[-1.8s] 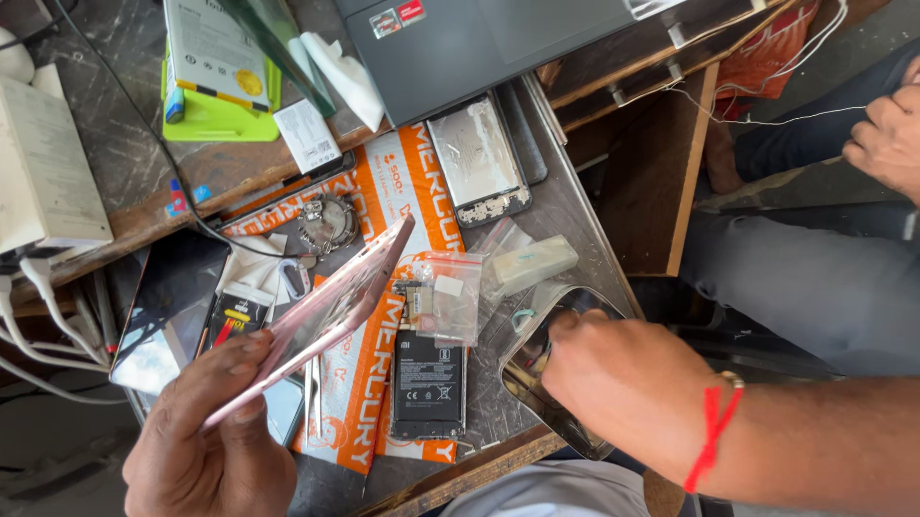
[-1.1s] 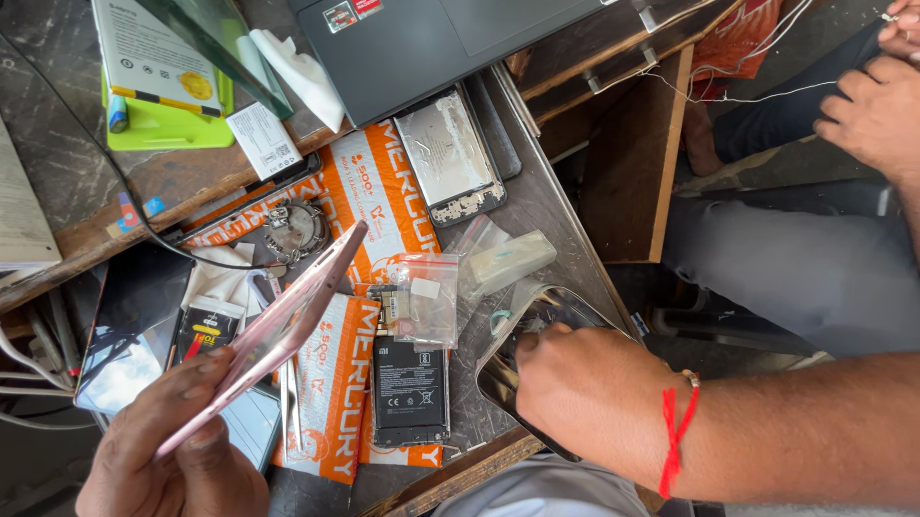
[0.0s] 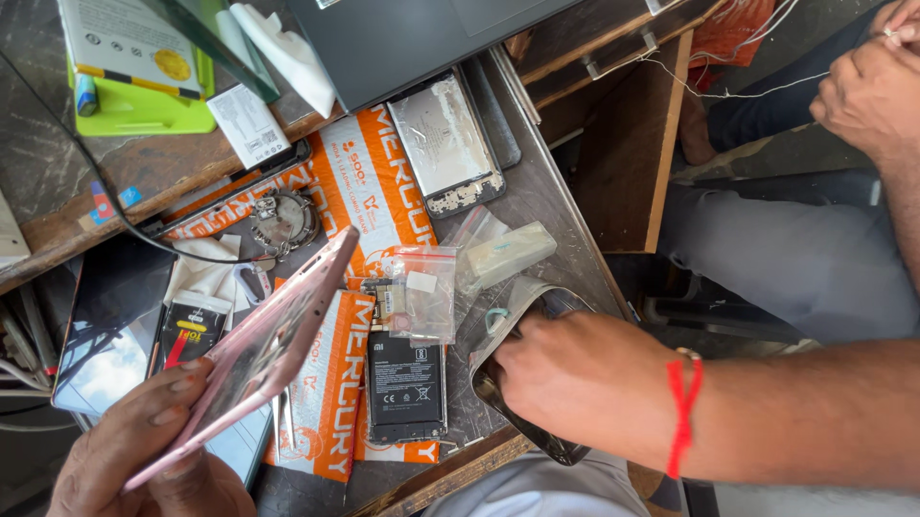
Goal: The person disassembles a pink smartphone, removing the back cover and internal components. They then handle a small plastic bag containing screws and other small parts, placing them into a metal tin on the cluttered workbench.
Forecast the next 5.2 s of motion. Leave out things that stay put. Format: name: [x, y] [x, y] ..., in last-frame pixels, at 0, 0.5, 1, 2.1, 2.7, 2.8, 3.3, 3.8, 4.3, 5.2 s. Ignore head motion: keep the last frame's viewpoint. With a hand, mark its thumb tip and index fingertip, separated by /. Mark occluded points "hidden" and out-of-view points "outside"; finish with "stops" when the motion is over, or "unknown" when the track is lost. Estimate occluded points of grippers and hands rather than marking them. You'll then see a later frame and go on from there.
pink phone back cover: [259, 355] [274, 353] [264, 361] [279, 326] [274, 323] [275, 323] [278, 326] [288, 329] [285, 338] [314, 348]
square metal tin: [538, 366] [538, 366] [538, 366] [538, 366] [538, 366] [538, 366] [538, 366] [538, 366] [538, 366] [570, 322]
left hand: [184, 442]/[186, 428] [191, 453]/[185, 427] [182, 445]/[181, 427] [196, 399]/[192, 390] [198, 391]/[196, 385] [198, 390]/[195, 384] [200, 392]/[194, 382] [203, 399]/[201, 391] [196, 412]/[194, 398] [220, 413]/[200, 409]
right hand: [551, 392]/[552, 383] [591, 397]/[588, 378] [594, 371]/[587, 357] [658, 350]/[587, 300] [645, 352]/[588, 309] [640, 361]/[590, 323] [562, 392]/[567, 384] [553, 377]/[554, 369] [607, 381]/[576, 331] [608, 438]/[601, 387]

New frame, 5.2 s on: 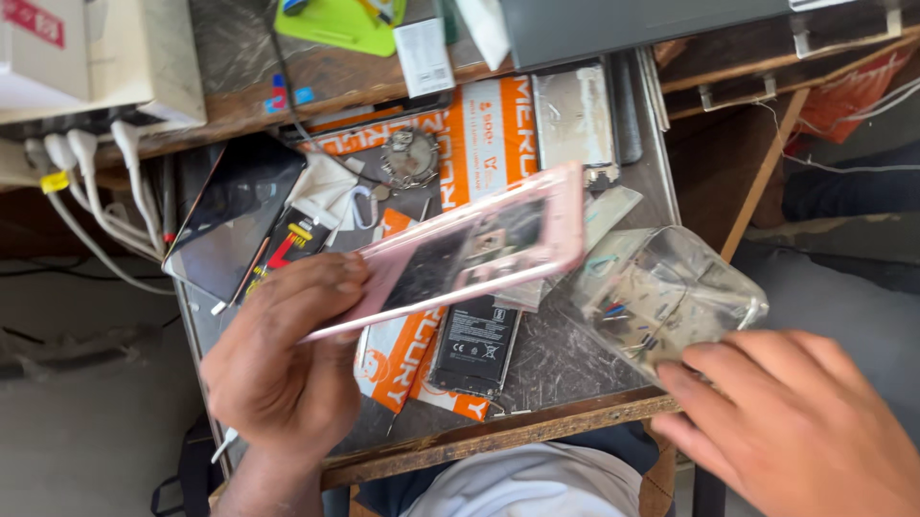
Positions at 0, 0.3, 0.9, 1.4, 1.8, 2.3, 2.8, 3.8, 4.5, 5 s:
pink phone back cover: [453, 258] [475, 265] [473, 269] [478, 269] [488, 260] [484, 259] [474, 262] [461, 262] [439, 252] [434, 256]
left hand: [359, 293]/[344, 284] [361, 312]/[349, 298] [377, 318]/[353, 306] [373, 316]/[352, 304] [383, 308]/[363, 297] [379, 313]/[353, 298] [372, 312]/[352, 301] [367, 312]/[354, 297] [356, 312]/[336, 301] [357, 308]/[336, 296]
right hand: [667, 431]/[672, 380] [549, 489]/[551, 423] [513, 467]/[504, 419] [562, 444]/[545, 428] [649, 408]/[650, 393] [518, 505]/[491, 438] [520, 459]/[503, 418] [564, 322]/[538, 257] [522, 219]/[514, 208] [559, 231]/[566, 222]

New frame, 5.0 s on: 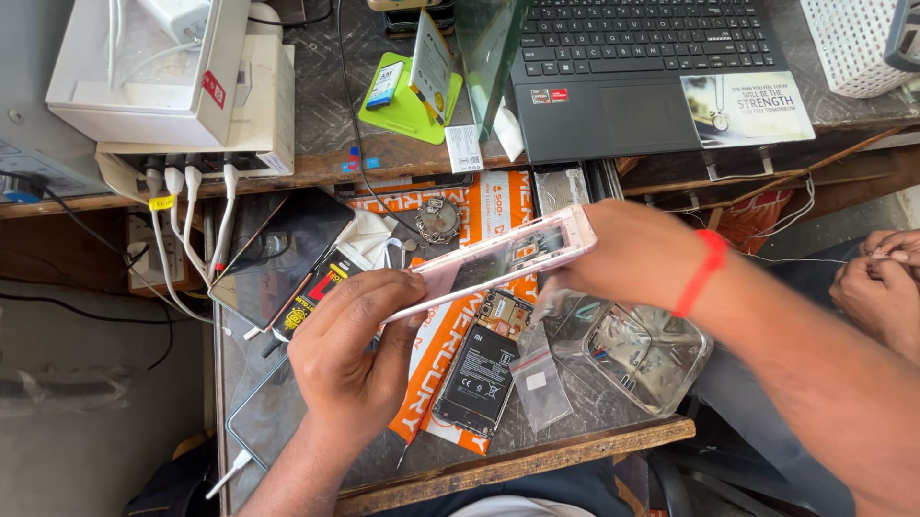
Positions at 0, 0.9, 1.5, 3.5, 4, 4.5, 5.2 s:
pink phone back cover: [489, 264] [510, 264] [495, 262] hidden hidden [363, 260] [478, 340]
small zip bag with white label: [539, 383] [539, 399] [540, 408] hidden hidden hidden hidden
wooden cabinet door: [693, 250] [693, 250] [693, 250] [693, 250] [694, 279] [643, 269] hidden
right hand: [559, 272]/[563, 268] [545, 410]/[529, 337] [563, 430]/[551, 408] [621, 240]/[624, 249] [691, 339]/[730, 338] [629, 289]/[621, 304] [775, 344]/[740, 347]

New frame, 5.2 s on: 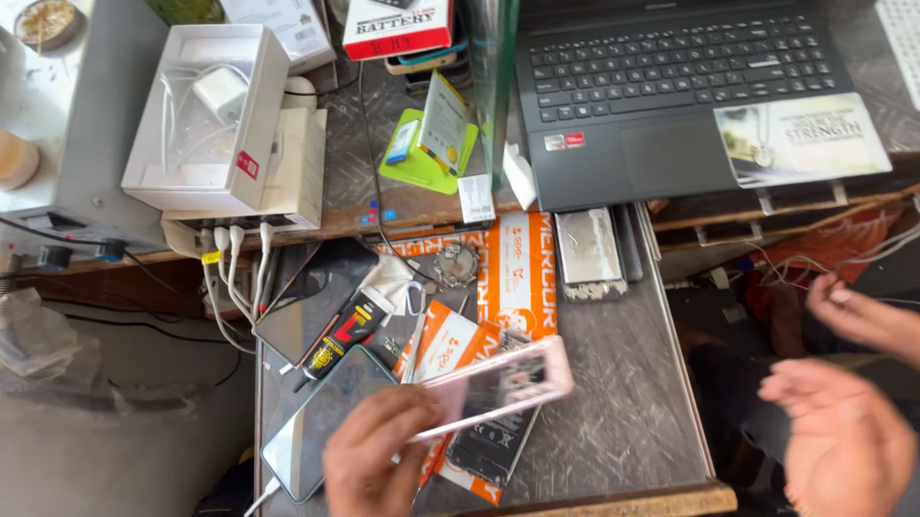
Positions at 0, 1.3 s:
pink phone back cover: [486, 392] [632, 429]
left hand: [428, 442]/[431, 414] [536, 484]/[484, 379]
right hand: [834, 408]/[795, 407] [655, 415]/[593, 373]

